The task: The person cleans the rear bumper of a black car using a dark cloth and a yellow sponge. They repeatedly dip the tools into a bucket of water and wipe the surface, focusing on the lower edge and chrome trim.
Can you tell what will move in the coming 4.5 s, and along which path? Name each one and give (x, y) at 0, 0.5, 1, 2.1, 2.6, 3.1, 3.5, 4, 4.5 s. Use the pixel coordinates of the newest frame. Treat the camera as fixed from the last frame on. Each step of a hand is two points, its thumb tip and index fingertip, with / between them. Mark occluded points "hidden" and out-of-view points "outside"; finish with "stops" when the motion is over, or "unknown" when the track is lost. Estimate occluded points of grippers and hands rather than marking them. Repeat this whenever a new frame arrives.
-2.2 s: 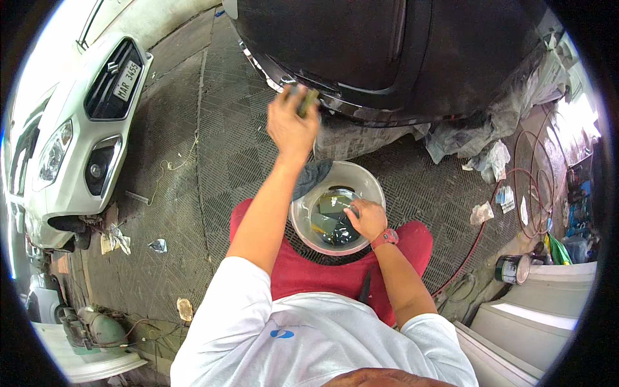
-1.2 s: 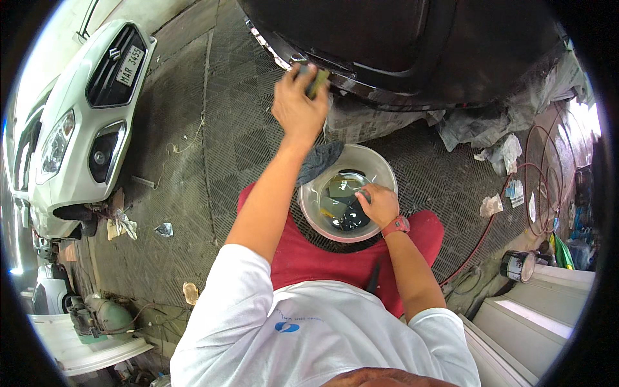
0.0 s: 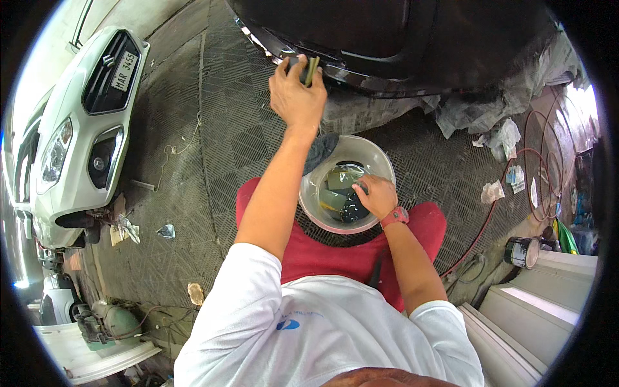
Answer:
dark sanding sponge with yellow edge: (304, 70) (326, 76) (282, 60) (349, 194) stops
dark gray sanding cloth: hidden hidden hidden hidden hidden (357, 179) (355, 132) (349, 94) (316, 78)
left hand: (320, 73)/(307, 60) (338, 81)/(326, 64) (295, 60)/(279, 52) (320, 166)/(329, 155) (321, 165)/(330, 156) (322, 165)/(329, 155) (323, 164)/(330, 154) stops
right hand: (354, 187)/(362, 182) (359, 186)/(366, 182) (355, 185)/(363, 181) (368, 195)/(362, 188) (363, 192)/(363, 185) (355, 176)/(358, 171) (362, 134)/(368, 125) (361, 113)/(344, 84) (325, 96)/(317, 67)

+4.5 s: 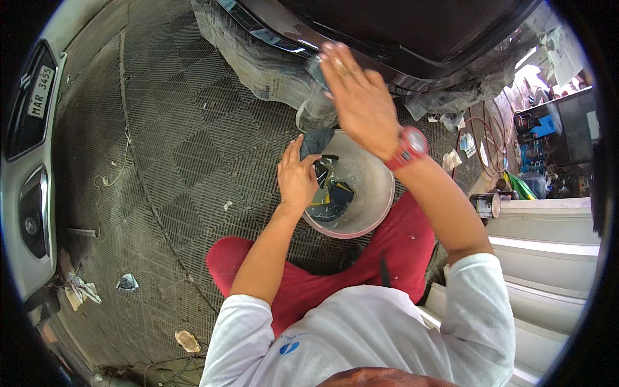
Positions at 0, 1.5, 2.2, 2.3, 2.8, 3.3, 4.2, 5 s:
dark gray sanding cloth: (323, 70) (361, 90) (348, 85) (327, 70) (303, 58) (325, 75) (336, 76) (304, 60)
right hand: (335, 92)/(326, 56) (368, 114)/(365, 77) (355, 108)/(353, 71) (330, 95)/(327, 57) (314, 82)/(309, 44) (330, 100)/(324, 62) (345, 104)/(339, 65) (321, 85)/(310, 46)

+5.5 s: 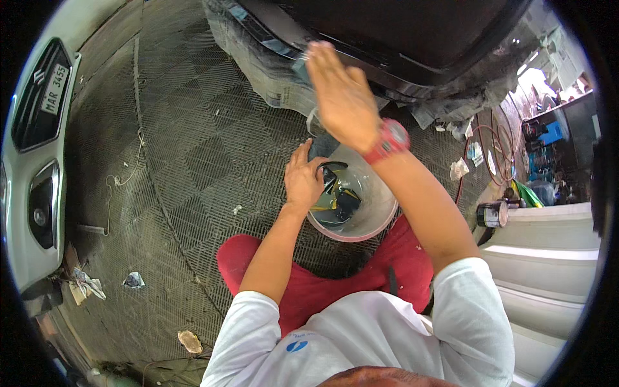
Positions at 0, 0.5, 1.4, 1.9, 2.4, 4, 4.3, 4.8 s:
dark gray sanding cloth: (309, 68) (337, 82) (304, 61) (312, 69) hidden (333, 215) stops
right hand: (329, 91)/(314, 54) (354, 105)/(345, 67) (320, 84)/(313, 48) (327, 91)/(318, 54) (301, 76)/(296, 39) (338, 166)/(343, 167) (326, 200)/(327, 189) (320, 201)/(319, 192)

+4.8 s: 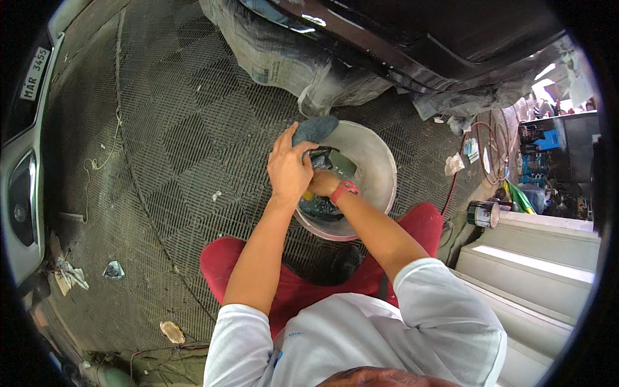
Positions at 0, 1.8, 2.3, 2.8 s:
yellow sponge with gray backing: (309, 193) (376, 76) (344, 68) (281, 22)
right hand: (307, 188)/(306, 178) (359, 87)/(348, 42) (334, 73)/(319, 32) (290, 41)/(279, 6)

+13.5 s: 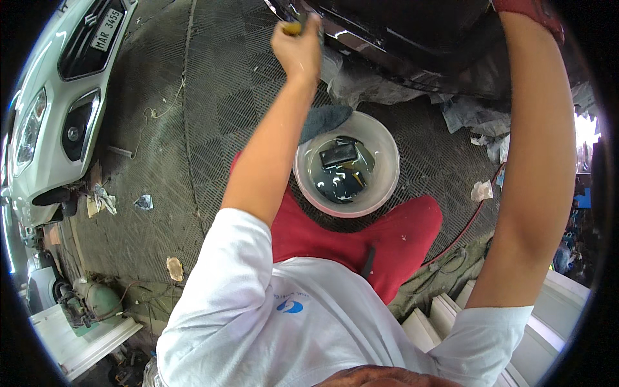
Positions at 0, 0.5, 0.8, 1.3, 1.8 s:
yellow sponge with gray backing: (295, 27) (315, 40) (351, 71) (335, 69) (359, 84)
left hand: (319, 16)/(302, 23) (336, 31)/(323, 40) (374, 74)/(352, 65) (338, 84)/(323, 19) (360, 98)/(347, 33)

